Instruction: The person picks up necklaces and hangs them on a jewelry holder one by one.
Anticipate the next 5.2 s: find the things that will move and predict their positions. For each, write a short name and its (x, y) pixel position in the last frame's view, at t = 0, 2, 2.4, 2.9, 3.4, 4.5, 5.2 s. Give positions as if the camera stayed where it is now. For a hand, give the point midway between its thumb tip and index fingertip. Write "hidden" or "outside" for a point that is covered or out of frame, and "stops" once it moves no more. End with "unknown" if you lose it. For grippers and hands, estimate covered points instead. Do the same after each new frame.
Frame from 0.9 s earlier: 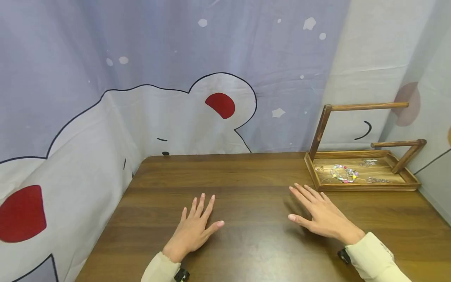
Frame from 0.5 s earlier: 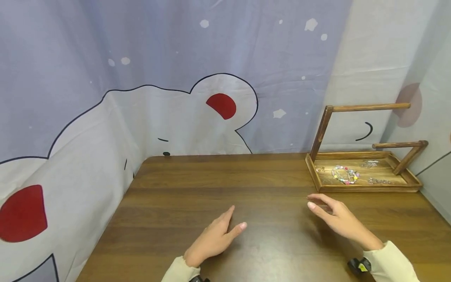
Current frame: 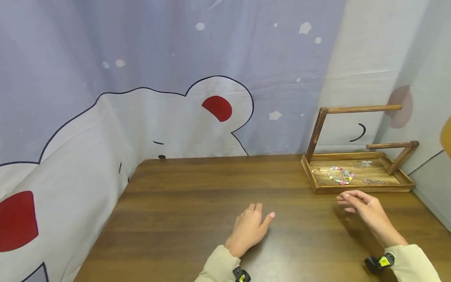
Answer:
wooden jewelry holder with tray: (357, 165) (351, 170) (342, 176) (333, 178) (321, 183) (275, 194) (276, 194)
colorful beaded necklace: (340, 175) (335, 182) (324, 188) (315, 190) (303, 194) (260, 207) (261, 208)
thin silver chain necklace: (364, 164) (359, 170) (351, 176) (344, 178) (332, 183) (291, 193) (293, 193)
left hand: (264, 209) (304, 187) (296, 188) (284, 194) (269, 195) (227, 213) (227, 212)

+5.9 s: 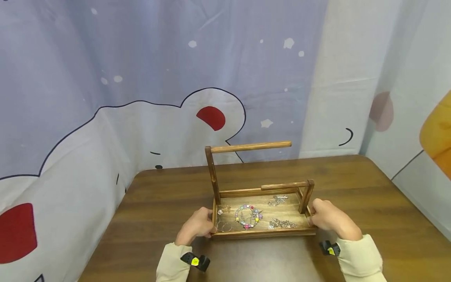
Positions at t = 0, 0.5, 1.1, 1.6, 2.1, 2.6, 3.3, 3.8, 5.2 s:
right hand: (309, 218) (267, 212) (252, 216) (253, 216) (252, 212) (253, 208) (253, 203) (252, 202) (246, 201)

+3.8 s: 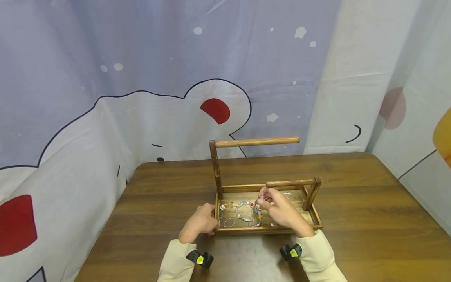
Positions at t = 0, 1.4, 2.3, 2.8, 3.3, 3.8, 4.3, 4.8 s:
colorful beaded necklace: (249, 213) (248, 213) (247, 213) (248, 212) (250, 211) (254, 207) (256, 202) (260, 196)
right hand: (256, 199) (250, 198) (250, 191) (250, 183) (249, 177) (250, 169) (252, 160) (254, 149)

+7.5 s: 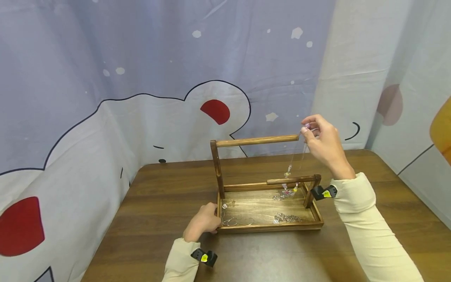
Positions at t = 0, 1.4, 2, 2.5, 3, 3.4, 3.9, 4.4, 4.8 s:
colorful beaded necklace: (292, 175) (286, 175) (273, 177) (263, 178) (253, 178) (244, 180) (236, 180) (227, 181) (227, 182)
right hand: (298, 127) (284, 129) (270, 132) (259, 135) (246, 137) (237, 139) (227, 141) (219, 143) (217, 146)

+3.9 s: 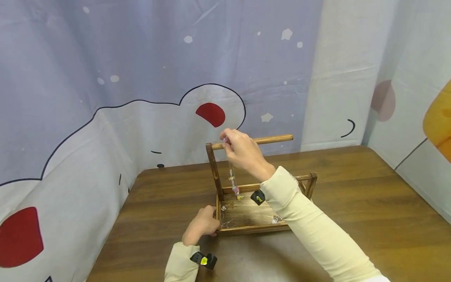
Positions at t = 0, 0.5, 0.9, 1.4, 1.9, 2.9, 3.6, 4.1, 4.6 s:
colorful beaded necklace: (233, 182) (225, 183) (224, 184) (223, 189) stops
right hand: (221, 143) (214, 145) (212, 148) (214, 155) (226, 188) (276, 200) (280, 206) (280, 204) (276, 198)

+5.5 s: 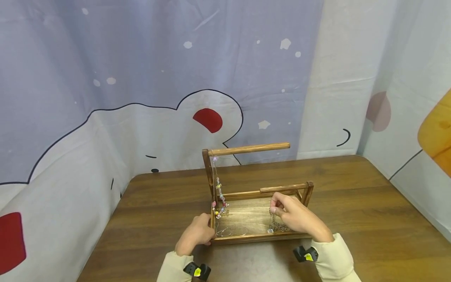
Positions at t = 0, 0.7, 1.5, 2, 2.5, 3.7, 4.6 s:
thin silver chain necklace: (273, 219) (272, 214) (269, 208) (266, 204) (259, 197) (262, 188) (279, 182)
right hand: (269, 209) (270, 198) (269, 182) (264, 174) (257, 169) (262, 159) (277, 152)

